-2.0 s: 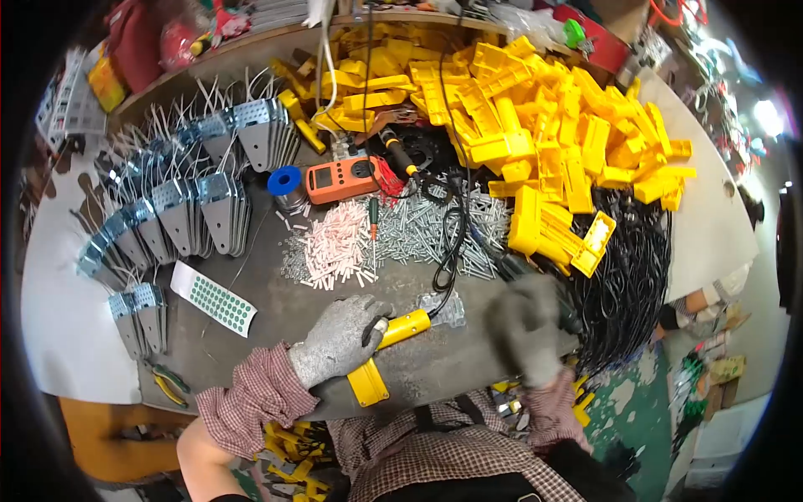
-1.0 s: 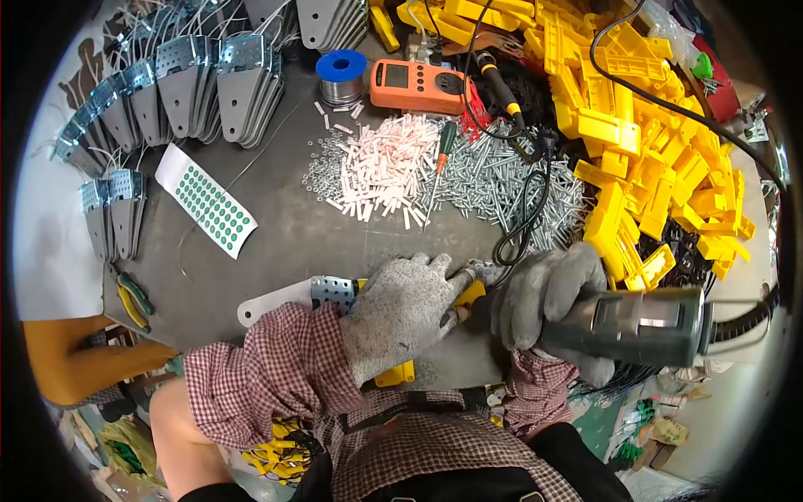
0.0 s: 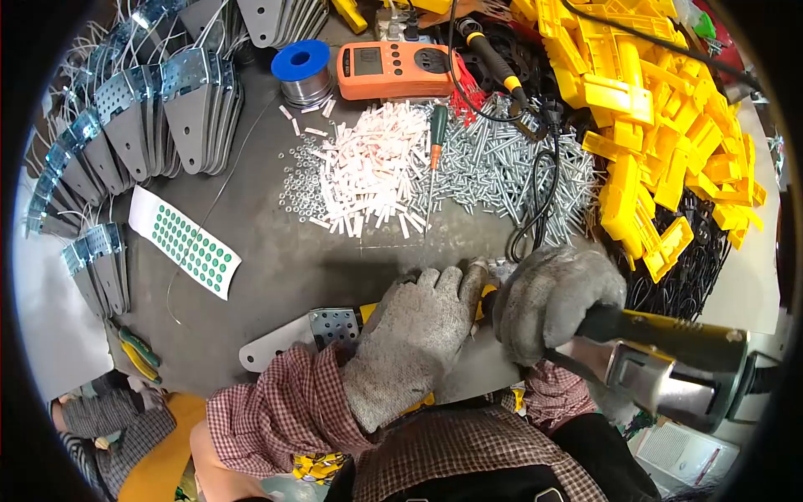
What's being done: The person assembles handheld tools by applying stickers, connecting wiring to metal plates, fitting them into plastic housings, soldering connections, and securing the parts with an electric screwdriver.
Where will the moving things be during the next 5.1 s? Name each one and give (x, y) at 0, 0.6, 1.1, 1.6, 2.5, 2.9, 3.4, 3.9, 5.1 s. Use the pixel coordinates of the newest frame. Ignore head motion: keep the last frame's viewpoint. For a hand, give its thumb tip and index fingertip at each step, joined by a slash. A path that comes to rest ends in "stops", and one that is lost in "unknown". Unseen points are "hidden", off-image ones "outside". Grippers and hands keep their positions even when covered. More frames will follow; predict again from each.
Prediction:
dark green electric screwdriver: (640, 354) outside outside outside (520, 366) (458, 300) (592, 291) (566, 279) (551, 283)
yellow corded tool with metal plate: (395, 320) (411, 292) (410, 296) (413, 296) (420, 349) (415, 355) (415, 351) (414, 346) (404, 345)
left hand: (468, 319)/(469, 271) (465, 324)/(456, 268) (466, 322)/(452, 280) (465, 323)/(451, 285) (396, 359)/(393, 291) (390, 352)/(376, 297) (277, 155)/(278, 146) (363, 354)/(350, 341) (372, 364)/(347, 338)
right hand: (590, 373)/(561, 339) outside outside/(412, 486) (496, 501)/(445, 490) (430, 349)/(412, 285) (379, 401)/(366, 270) (650, 280)/(635, 247) (634, 258)/(616, 232) (630, 258)/(608, 235)

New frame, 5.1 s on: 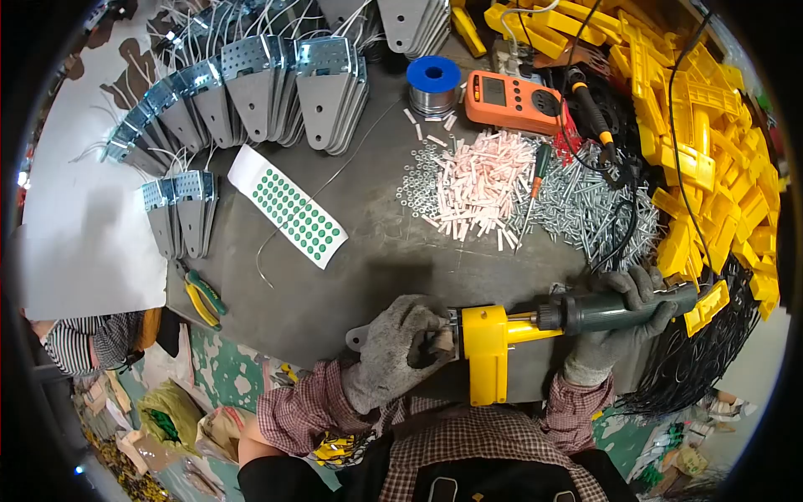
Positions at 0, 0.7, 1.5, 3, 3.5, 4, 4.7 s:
dark green electric screwdriver: (610, 310) (612, 308) (628, 323) (610, 339) (611, 337) (610, 338) (612, 344)
left hand: (449, 351)/(437, 324) (443, 335)/(453, 320) (424, 249)/(422, 234) (445, 362)/(437, 354) (444, 363)/(448, 346) (443, 358)/(440, 348) (447, 362)/(440, 357)
right hand: (672, 302)/(659, 280) (674, 306)/(658, 283) (686, 330)/(680, 290) (670, 343)/(655, 322) (666, 340)/(657, 293) (667, 339)/(656, 296) (664, 349)/(650, 323)

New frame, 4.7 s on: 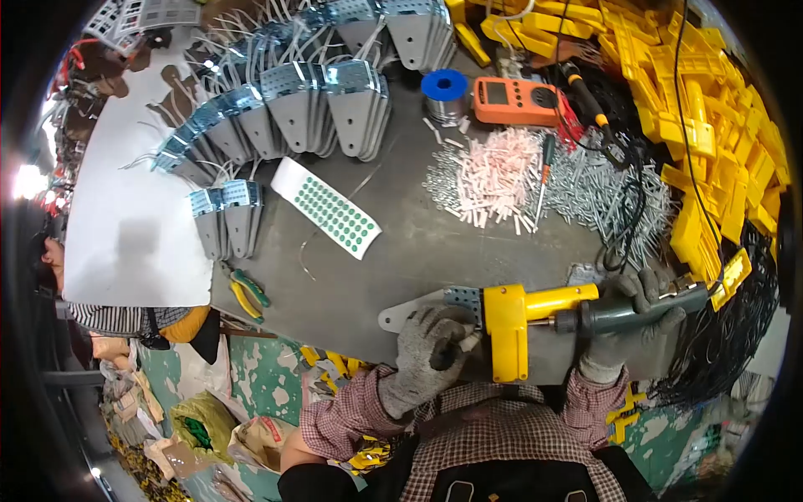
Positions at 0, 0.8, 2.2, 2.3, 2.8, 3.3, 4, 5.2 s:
dark green electric screwdriver: (630, 312) (630, 312) (624, 323) (624, 319) (675, 326) hidden hidden (673, 333)
yellow corded tool with metal plate: (504, 318) (504, 319) (504, 319) (504, 320) (507, 338) (485, 308) (464, 266) (464, 266)
left hand: (473, 340)/(465, 333) (463, 342)/(475, 321) (468, 355)/(473, 315) (471, 352)/(475, 312) (457, 366)/(453, 324) (410, 320)/(404, 295) (293, 205)/(232, 174) (315, 252)/(288, 212)
right hand: (683, 312)/(666, 287) (680, 313)/(667, 262) (680, 323)/(661, 299) (680, 323)/(659, 297) (677, 330)/(687, 299) (640, 130)/(644, 109) (524, 91)/(521, 85) (428, 199)/(428, 184)

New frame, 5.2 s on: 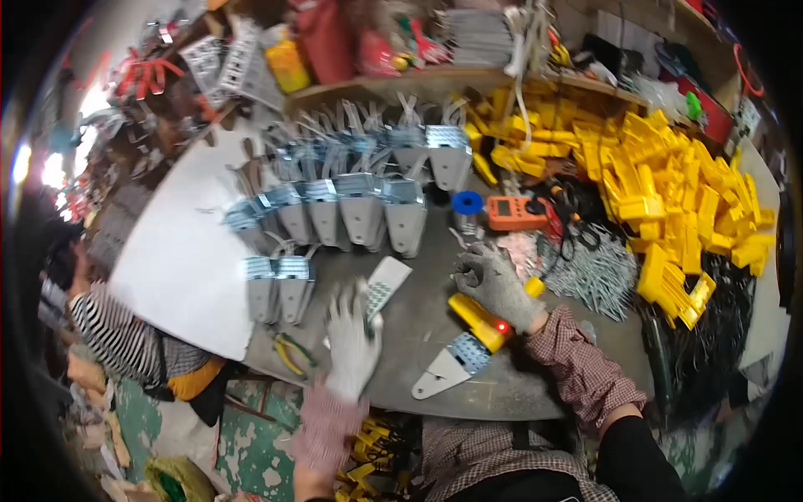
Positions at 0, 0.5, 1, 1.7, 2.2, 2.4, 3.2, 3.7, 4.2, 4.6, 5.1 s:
yellow corded tool with metal plate: (484, 329) (484, 329) (490, 316) (340, 478) hidden hidden hidden hidden hidden hidden hidden
metal plate with white wires: hidden hidden hidden hidden (388, 472) (412, 339) (505, 351) (508, 360) (509, 361) (504, 362) (496, 367)
yellow plastic housing with handle: (652, 276) (652, 276) (652, 276) (652, 276) (652, 276) (652, 276) (652, 276) (652, 276) (652, 276) (647, 274) (580, 343)
black plastic spacer: hidden hidden hidden hidden hidden hidden hidden hidden (554, 365) (543, 372) (531, 379)
left hand: (375, 316)/(363, 281) (453, 415)/(438, 366) (523, 323)/(517, 293) (367, 489)/(358, 482) (417, 480)/(424, 479) (455, 341)/(467, 326) (538, 360)/(556, 344) (553, 369)/(565, 350) (562, 365)/(573, 339) (548, 371)/(559, 345) (540, 386)/(546, 347)
right hand: (461, 279)/(461, 269) (486, 302)/(480, 292) (535, 205)/(540, 202) (422, 486)/(410, 477) (513, 369)/(522, 364) (518, 365)/(525, 360) (586, 431)/(561, 427) (607, 233)/(605, 224) (568, 355)/(568, 340) (631, 290)/(645, 256) (580, 382)/(565, 362)

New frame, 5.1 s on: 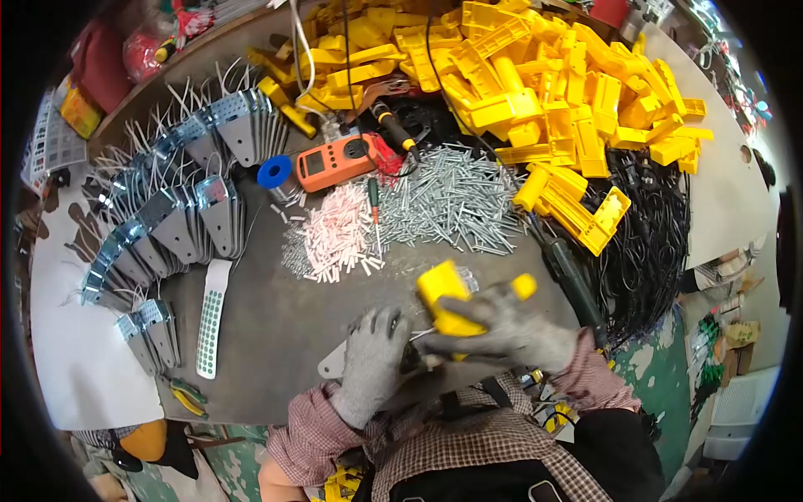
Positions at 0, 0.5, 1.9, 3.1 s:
yellow plastic housing with handle: (454, 304) (445, 328) (438, 329) (416, 322)
left hand: (422, 362)/(411, 320) (448, 243)/(461, 233) (427, 354)/(421, 292) (418, 370)/(388, 329)
right hand: (467, 353)/(431, 344) (486, 249)/(491, 238) (478, 327)/(465, 312) (545, 273)/(563, 248)

